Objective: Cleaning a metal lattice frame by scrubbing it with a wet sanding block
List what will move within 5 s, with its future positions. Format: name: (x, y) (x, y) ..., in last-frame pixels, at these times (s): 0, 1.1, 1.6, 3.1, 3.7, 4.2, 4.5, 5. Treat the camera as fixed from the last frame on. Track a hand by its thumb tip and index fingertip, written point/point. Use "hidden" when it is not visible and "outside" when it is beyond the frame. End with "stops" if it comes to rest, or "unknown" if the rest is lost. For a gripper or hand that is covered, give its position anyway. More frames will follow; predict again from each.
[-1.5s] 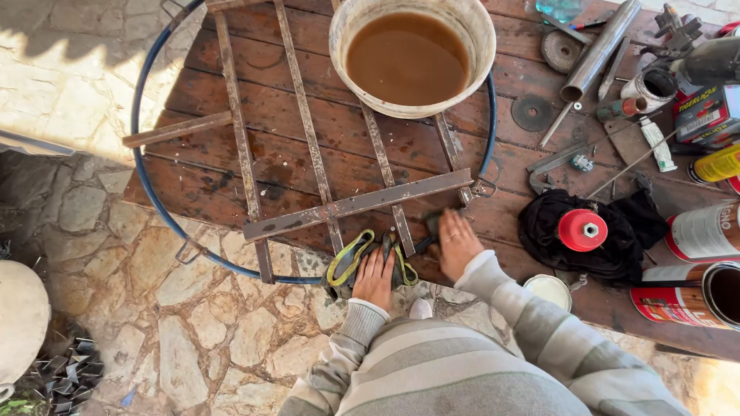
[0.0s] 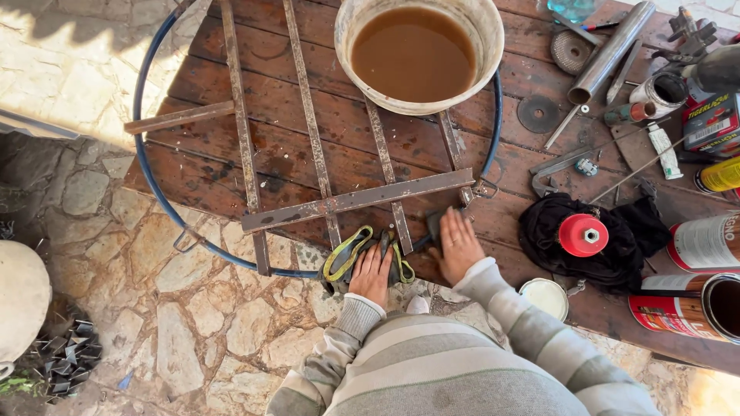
dark grey sanding pad: (441, 225) (434, 234) (437, 237) (428, 229) (429, 217) stops
right hand: (427, 250)/(441, 215) (432, 273)/(433, 232) (418, 261)/(435, 231) (397, 255)/(425, 218) (413, 231)/(420, 203) stops

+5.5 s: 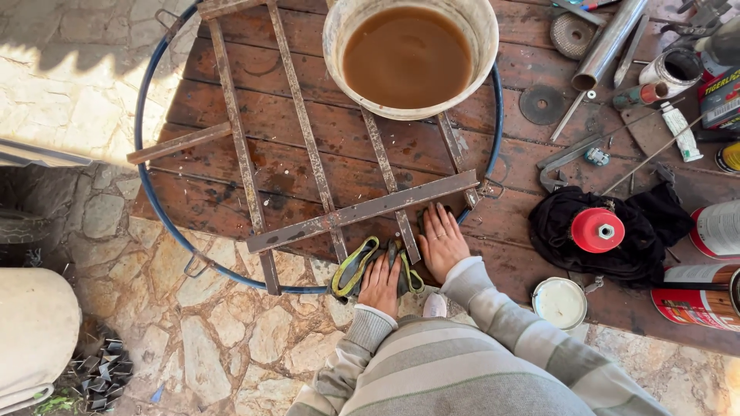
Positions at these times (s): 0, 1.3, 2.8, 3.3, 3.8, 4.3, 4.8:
dark grey sanding pad: (431, 218) (446, 214) (450, 228) (445, 236) (444, 241) (440, 233) (443, 241)
right hand: (416, 235)/(423, 211) (426, 226)/(437, 203) (430, 271)/(439, 227) (432, 270)/(432, 233) (432, 284)/(430, 241) (433, 264)/(429, 235) (432, 272)/(430, 238)

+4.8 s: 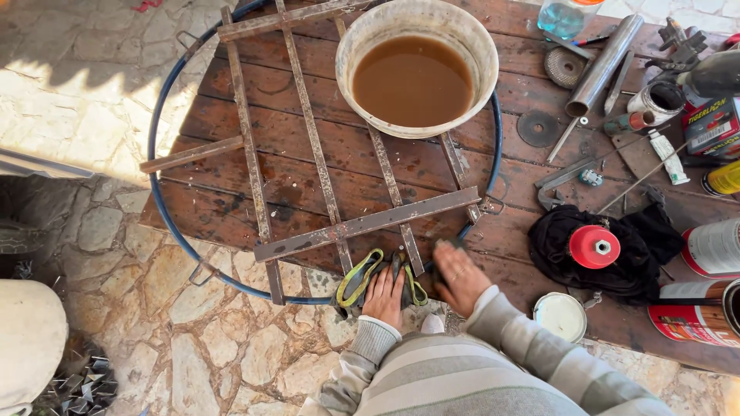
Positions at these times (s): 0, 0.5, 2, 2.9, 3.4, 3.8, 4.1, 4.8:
dark grey sanding pad: (446, 254) (447, 249) (455, 242) (447, 248) stops
right hand: (435, 285)/(433, 251) (432, 279)/(433, 247) (432, 255)/(450, 230) (425, 266)/(435, 240) (431, 260)/(441, 235) (427, 259)/(439, 235) stops

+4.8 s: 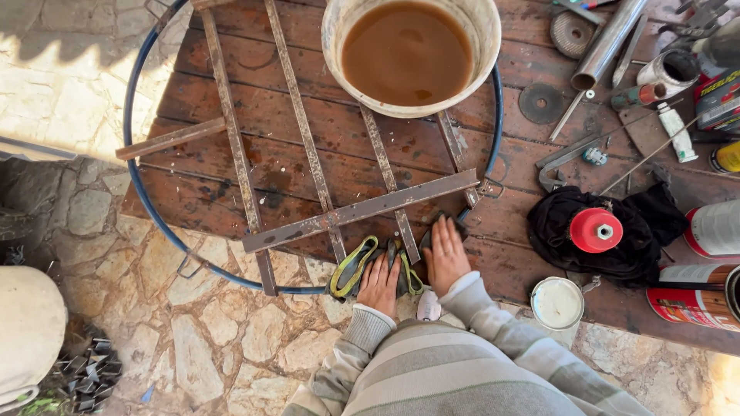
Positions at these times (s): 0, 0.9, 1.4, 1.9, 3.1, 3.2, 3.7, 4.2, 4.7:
dark grey sanding pad: (443, 232) (451, 221) (452, 219) (450, 224) (437, 229) (444, 225) (437, 228) stops
right hand: (421, 247)/(432, 223) (433, 234)/(446, 211) (434, 231)/(446, 209) (432, 237)/(440, 214) (418, 249)/(424, 224) (427, 238)/(435, 214) (422, 244)/(428, 220) (419, 246)/(423, 222) (419, 251)/(422, 225)

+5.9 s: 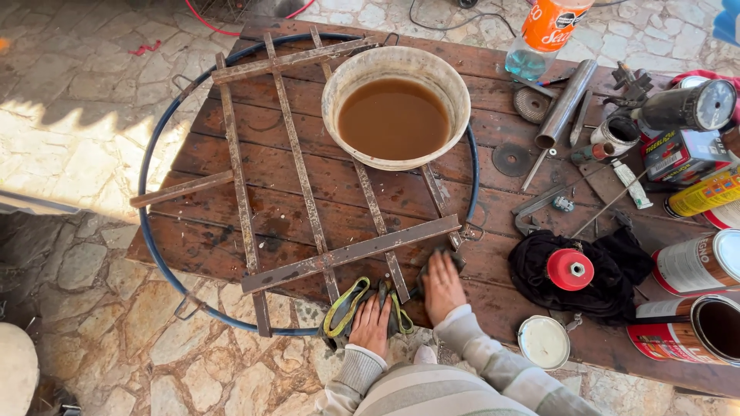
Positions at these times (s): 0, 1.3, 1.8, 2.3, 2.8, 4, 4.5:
dark grey sanding pad: (441, 263) (443, 257) (445, 255) (442, 255) (441, 259) (425, 269) (424, 270)
right hand: (422, 276)/(430, 254) (427, 271)/(433, 250) (430, 269)/(436, 247) (426, 267)/(433, 246) (422, 274)/(428, 253) (414, 288)/(414, 266) (416, 282)/(419, 259)

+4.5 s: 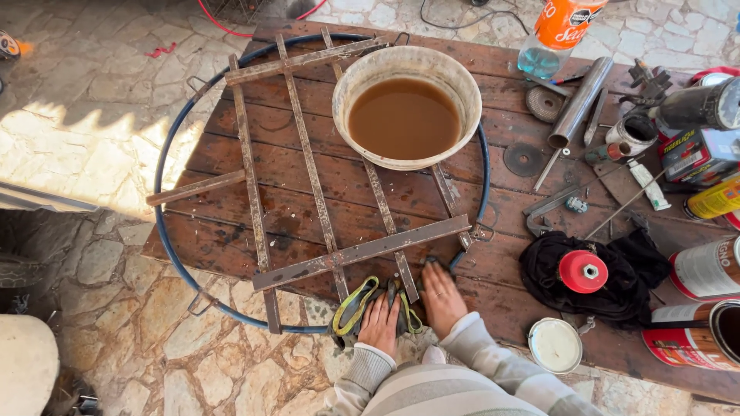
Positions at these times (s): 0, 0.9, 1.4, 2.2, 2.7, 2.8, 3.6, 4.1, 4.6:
dark grey sanding pad: (434, 272) (447, 264) (441, 267) (446, 265) (445, 266) (453, 258) (448, 263) (454, 256) (452, 257)
right hand: (426, 284)/(429, 261) (432, 277)/(436, 258) (427, 282)/(430, 260) (432, 276)/(436, 254) (431, 278)/(435, 259) (439, 272)/(445, 251) (432, 276)/(437, 257) (439, 271)/(445, 250) (437, 271)/(443, 251)

